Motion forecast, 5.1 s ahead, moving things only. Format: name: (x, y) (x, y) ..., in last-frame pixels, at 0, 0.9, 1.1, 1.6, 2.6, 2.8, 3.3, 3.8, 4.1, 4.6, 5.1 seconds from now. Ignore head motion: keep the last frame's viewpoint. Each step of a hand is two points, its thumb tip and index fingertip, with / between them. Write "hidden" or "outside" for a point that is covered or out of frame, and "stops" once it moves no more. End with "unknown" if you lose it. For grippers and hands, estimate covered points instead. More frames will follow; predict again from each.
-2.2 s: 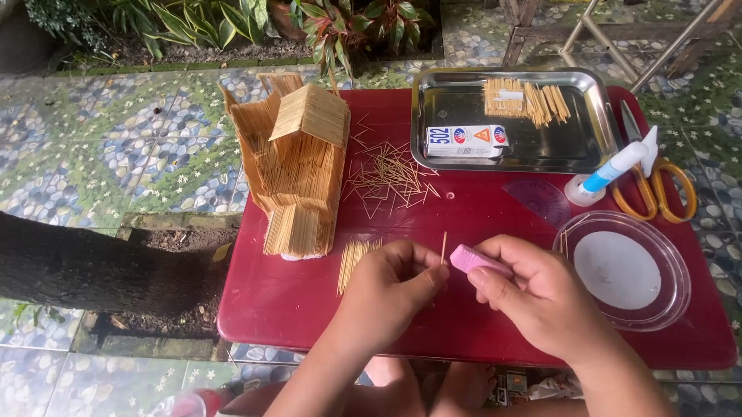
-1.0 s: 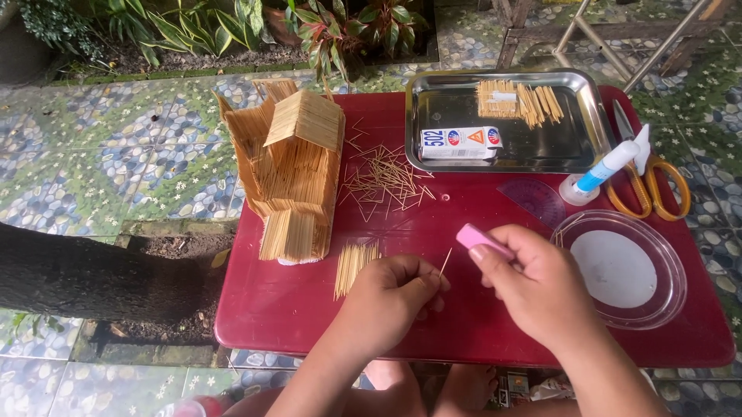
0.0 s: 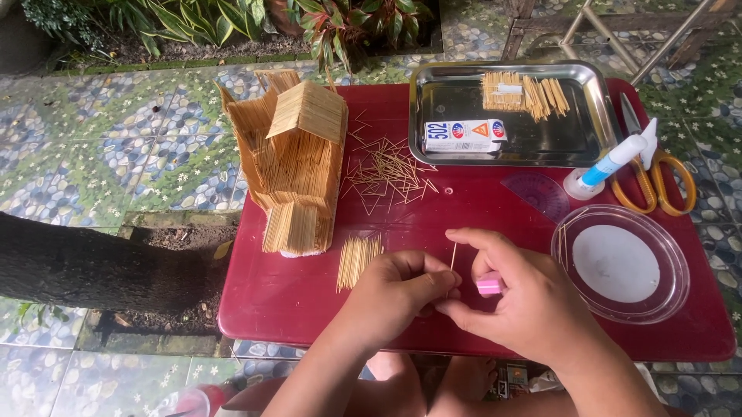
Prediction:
pink nail buffer block: (490, 284) (482, 285) (481, 285) (501, 267) (638, 251) (622, 242) (593, 247) (498, 276) (503, 269) (501, 245) (483, 231)
thin wooden toothpick: (451, 270) (447, 273) (446, 274) (423, 256) hidden hidden hidden hidden hidden hidden hidden
thin wooden toothpick: hidden hidden hidden hidden hidden hidden (576, 246) (469, 271) (454, 267) (448, 264) (448, 270)
left hand: (452, 277)/(453, 286) (448, 273)/(449, 279) (447, 274)/(448, 279) (423, 261)/(424, 264) (398, 256)/(393, 258) (414, 262)/(412, 265) (415, 263)/(415, 265) (465, 276)/(458, 270) (442, 254)/(436, 263) (445, 272)/(446, 273) (447, 278)/(446, 282)
right hand: (449, 308)/(452, 237) (451, 306)/(450, 246) (450, 307)/(449, 245) (466, 277)/(472, 219) (596, 259)/(628, 250) (582, 246)/(602, 247) (578, 255)/(599, 273) (474, 291)/(473, 296) (467, 276)/(463, 273) (497, 258)/(479, 261) (483, 251)/(483, 269)

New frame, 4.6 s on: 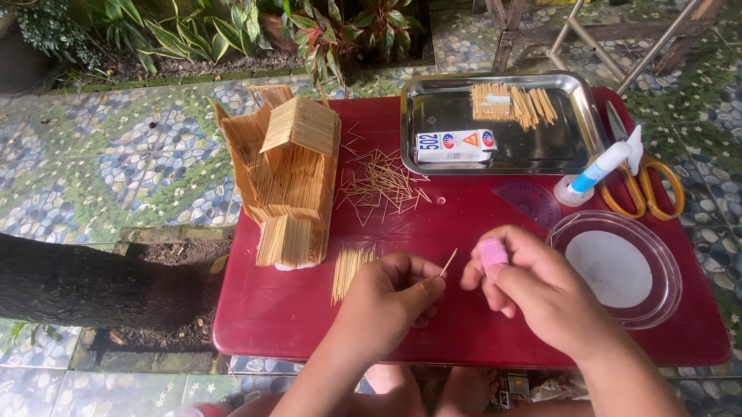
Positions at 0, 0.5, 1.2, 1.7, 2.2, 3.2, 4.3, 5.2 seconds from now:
pink nail buffer block: (493, 254) (476, 240) (457, 280) (459, 265) (478, 239) (461, 264) (459, 278) (463, 272)
thin wooden toothpick: (442, 273) (442, 279) (443, 279) (440, 281) (437, 278) (400, 269) (441, 281) (442, 277)
left hand: (439, 282)/(440, 283) (440, 287)/(440, 291) (436, 285)/(439, 302) (437, 283)/(437, 299) (430, 286)/(433, 295) (408, 272)/(397, 274) (446, 288)/(441, 293) (442, 284)/(440, 290)
right hand: (490, 266)/(472, 270) (476, 259)/(477, 277) (451, 284)/(476, 313) (458, 274)/(466, 300) (479, 255)/(479, 271) (464, 277)/(445, 268) (455, 287)/(465, 307) (463, 287)/(471, 306)

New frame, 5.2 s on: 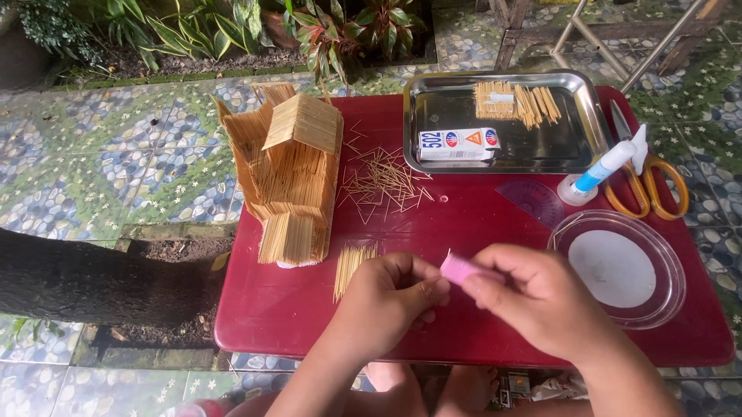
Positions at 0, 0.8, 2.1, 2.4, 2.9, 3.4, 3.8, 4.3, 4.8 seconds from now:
pink nail buffer block: (466, 271) (505, 264) (486, 289) (489, 290) (486, 289) (564, 240) (600, 250) (592, 254) (506, 265)
thin wooden toothpick: hidden hidden hidden hidden hidden hidden hidden (575, 253) (477, 263)
left hand: (445, 283)/(443, 289) (444, 278)/(443, 287) (441, 278)/(440, 288) (441, 278)/(439, 288) (433, 286)/(434, 297) (401, 246)/(404, 231) (415, 259)/(423, 252) (417, 260)/(423, 255) (458, 273)/(459, 268)
right hand: (466, 286)/(475, 306) (480, 278)/(484, 260) (450, 308)/(456, 255) (453, 303)/(457, 258) (456, 289)/(455, 267) (545, 248)/(535, 233) (563, 260)/(598, 278) (584, 262)/(603, 273) (487, 282)/(495, 300)

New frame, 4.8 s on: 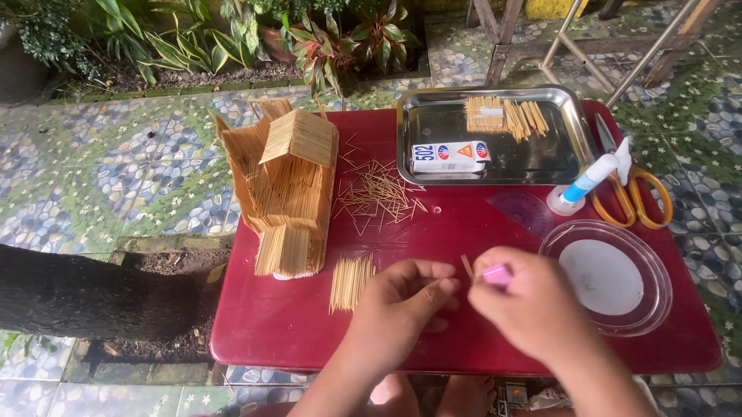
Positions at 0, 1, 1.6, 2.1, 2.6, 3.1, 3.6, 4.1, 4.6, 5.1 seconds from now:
pink nail buffer block: (497, 275) (459, 283) (480, 245) (474, 256) (475, 252) (456, 278) (465, 268) (460, 285) (459, 273) (485, 283)
thin wooden toothpick: (470, 272) (445, 286) (442, 283) stops
left hand: (451, 283)/(452, 277) (446, 296)/(442, 300) (437, 290)/(442, 298) (429, 287)/(441, 299) (431, 287)/(429, 299) (436, 286)/(437, 291) (436, 293)/(438, 299) (434, 294)/(442, 307) (434, 295)/(443, 305) (438, 288)/(439, 297)
right hand: (480, 291)/(488, 309) (456, 293)/(478, 320) (480, 257)/(487, 284) (480, 268)/(472, 289) (481, 264)/(455, 262) (455, 283)/(477, 318) (465, 280)/(465, 299) (455, 294)/(477, 319) (457, 286)/(462, 303) (451, 309)/(457, 254)

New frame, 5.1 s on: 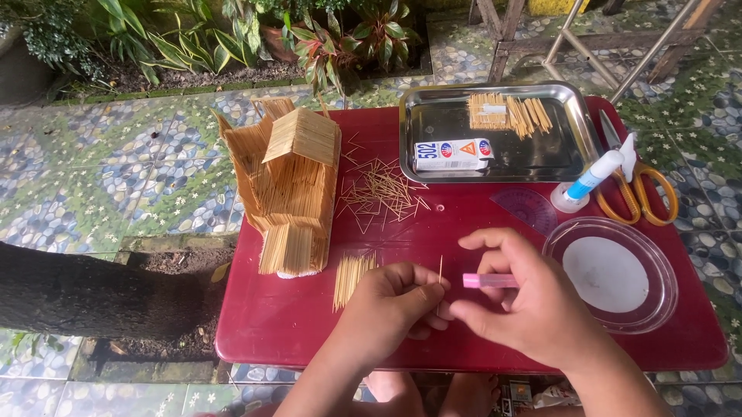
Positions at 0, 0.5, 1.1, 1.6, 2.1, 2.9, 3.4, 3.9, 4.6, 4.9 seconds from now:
pink nail buffer block: (489, 280) (475, 296) (471, 297) (499, 273) (497, 274) (596, 243) (585, 257) (585, 259) (486, 270) (480, 260)
thin wooden toothpick: hidden hidden hidden hidden hidden hidden hidden hidden (465, 290) (440, 274)
left hand: (442, 286)/(443, 294) (444, 293)/(450, 297) (441, 291)/(443, 302) (352, 288)/(355, 300) (335, 285)/(332, 303) (417, 272)/(413, 291) (419, 276)/(410, 296) (422, 276)/(418, 288) (468, 304)/(461, 289) (440, 284)/(440, 283)
right hand: (455, 307)/(460, 252) (444, 327)/(441, 261) (446, 330)/(441, 265) (472, 287)/(472, 233) (472, 285)/(469, 238) (582, 249)/(568, 232) (576, 272)/(591, 271) (577, 274)/(595, 281) (465, 280)/(474, 298) (479, 261)/(458, 268)

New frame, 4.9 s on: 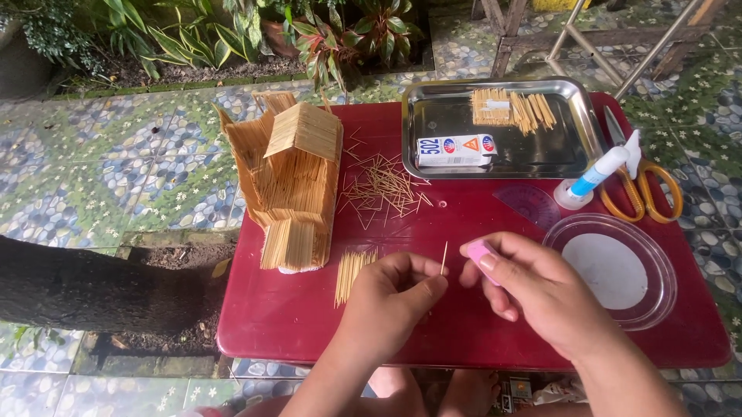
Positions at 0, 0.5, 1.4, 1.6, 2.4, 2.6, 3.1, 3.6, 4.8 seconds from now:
pink nail buffer block: (482, 256) (489, 233) (470, 264) (468, 252) (470, 256) (524, 228) (507, 266) (487, 274) (466, 279)
thin wooden toothpick: (442, 270) (447, 277) (446, 276) (446, 280) (481, 260) (490, 255) (489, 268) (462, 279) (451, 284)
left hand: (442, 280)/(442, 279) (444, 284)/(445, 292) (445, 285)/(443, 293) (445, 288)/(443, 297) (426, 268)/(427, 279) (427, 271)/(431, 278) (430, 275)/(436, 280) (449, 282)/(453, 285) (451, 294)/(450, 292)
right hand: (481, 258)/(460, 265) (495, 240)/(488, 263) (470, 268)/(477, 299) (466, 256)/(468, 280) (470, 271)/(458, 275) (521, 237)/(513, 247) (507, 275)/(507, 272) (471, 286)/(485, 303) (456, 284)/(457, 296)

